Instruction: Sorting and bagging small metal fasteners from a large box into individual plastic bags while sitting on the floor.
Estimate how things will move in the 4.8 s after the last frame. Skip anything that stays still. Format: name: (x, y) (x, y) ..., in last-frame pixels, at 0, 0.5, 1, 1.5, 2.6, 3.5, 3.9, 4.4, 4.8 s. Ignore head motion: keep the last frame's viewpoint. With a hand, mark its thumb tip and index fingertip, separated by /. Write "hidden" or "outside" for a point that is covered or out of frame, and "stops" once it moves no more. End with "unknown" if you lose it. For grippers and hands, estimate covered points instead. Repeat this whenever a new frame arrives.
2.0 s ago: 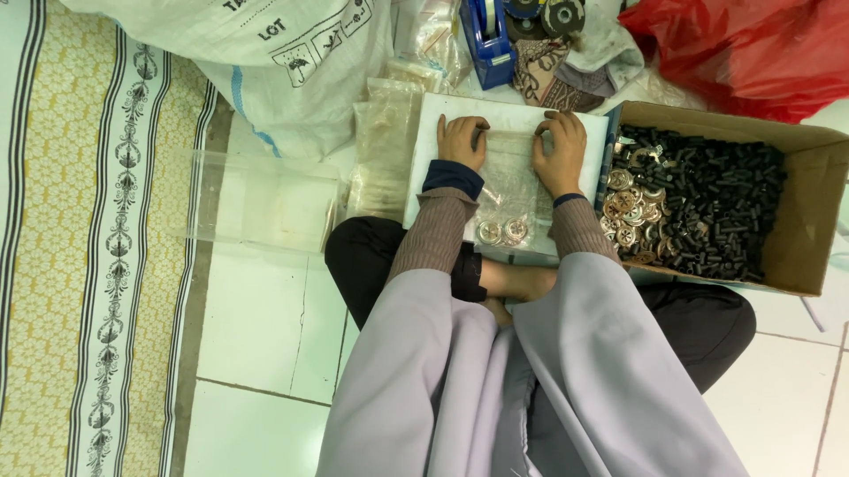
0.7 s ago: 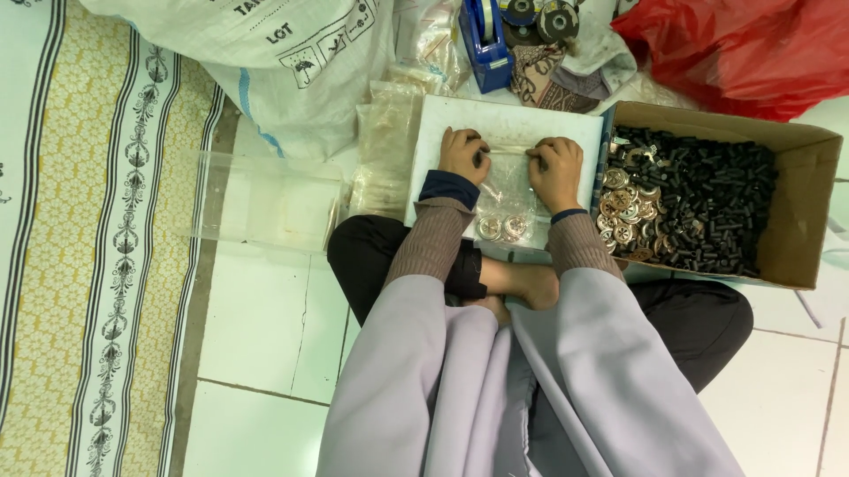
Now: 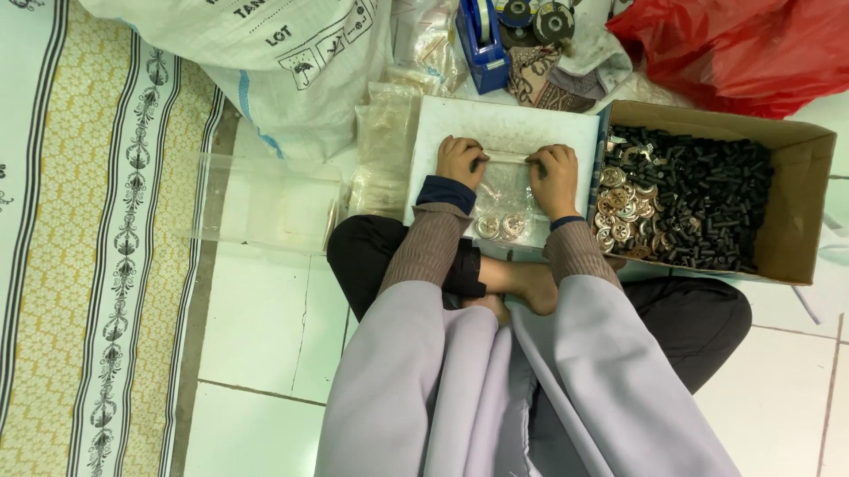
clear plastic bag with round metal fasteners: (505, 201) (504, 202) (504, 206) (505, 213) (504, 216) (505, 220) (510, 220) (510, 199) (460, 167)
left hand: (485, 162)/(485, 159) (487, 162)/(485, 151) (487, 173)/(482, 169) (487, 183)/(486, 179) (486, 196)/(480, 192) (489, 206)/(483, 201) (493, 209)/(490, 202) (492, 182)/(497, 184) (440, 158)/(445, 164)
right hand: (535, 163)/(530, 162) (529, 166)/(530, 159) (530, 175)/(530, 174) (535, 184)/(529, 183) (527, 200)/(529, 191) (526, 208)/(529, 195) (528, 206)/(529, 202) (538, 185)/(537, 179) (520, 138)/(525, 122)

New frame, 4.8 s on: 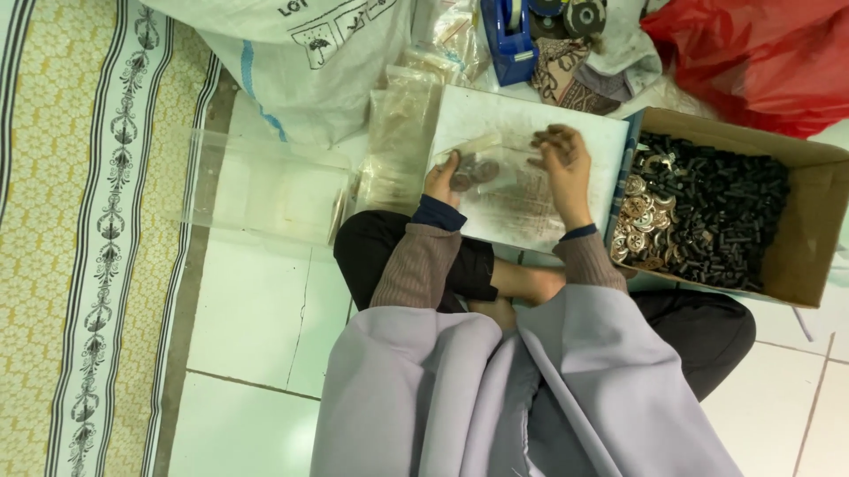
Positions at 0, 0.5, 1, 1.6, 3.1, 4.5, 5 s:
clear plastic bag with round metal fasteners: (474, 166) (475, 154) (480, 151) (477, 151) (518, 224) (557, 246) (565, 264)
left hand: (454, 155)/(458, 160) (454, 151)/(459, 153) (457, 149)/(464, 145) (460, 146)/(463, 144) (502, 203)/(494, 233) (538, 240)/(555, 240) (550, 242)/(535, 282)
right hand: (543, 143)/(549, 126) (542, 42)/(546, 36) (538, 38)/(541, 42) (550, 80)/(554, 84) (536, 232)/(535, 228) (544, 246)/(590, 209) (576, 277)/(608, 224)

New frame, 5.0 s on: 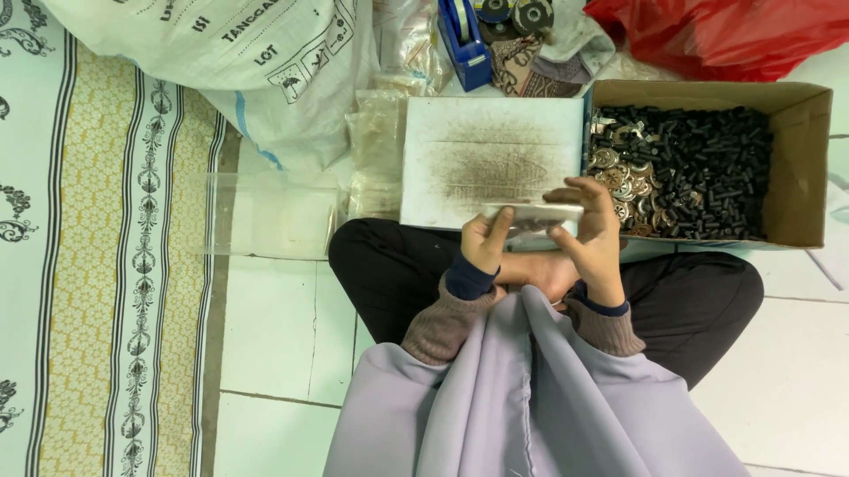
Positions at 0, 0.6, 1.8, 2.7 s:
clear plastic bag with round metal fasteners: (533, 221) (519, 229) (318, 237) (319, 225)
left hand: (516, 203)/(510, 244) (534, 240)/(515, 226) (311, 243)/(307, 242) (328, 235)/(315, 226)
right hand: (544, 231)/(568, 178) (537, 218)/(547, 207) (321, 230)/(319, 224) (312, 207)/(307, 205)

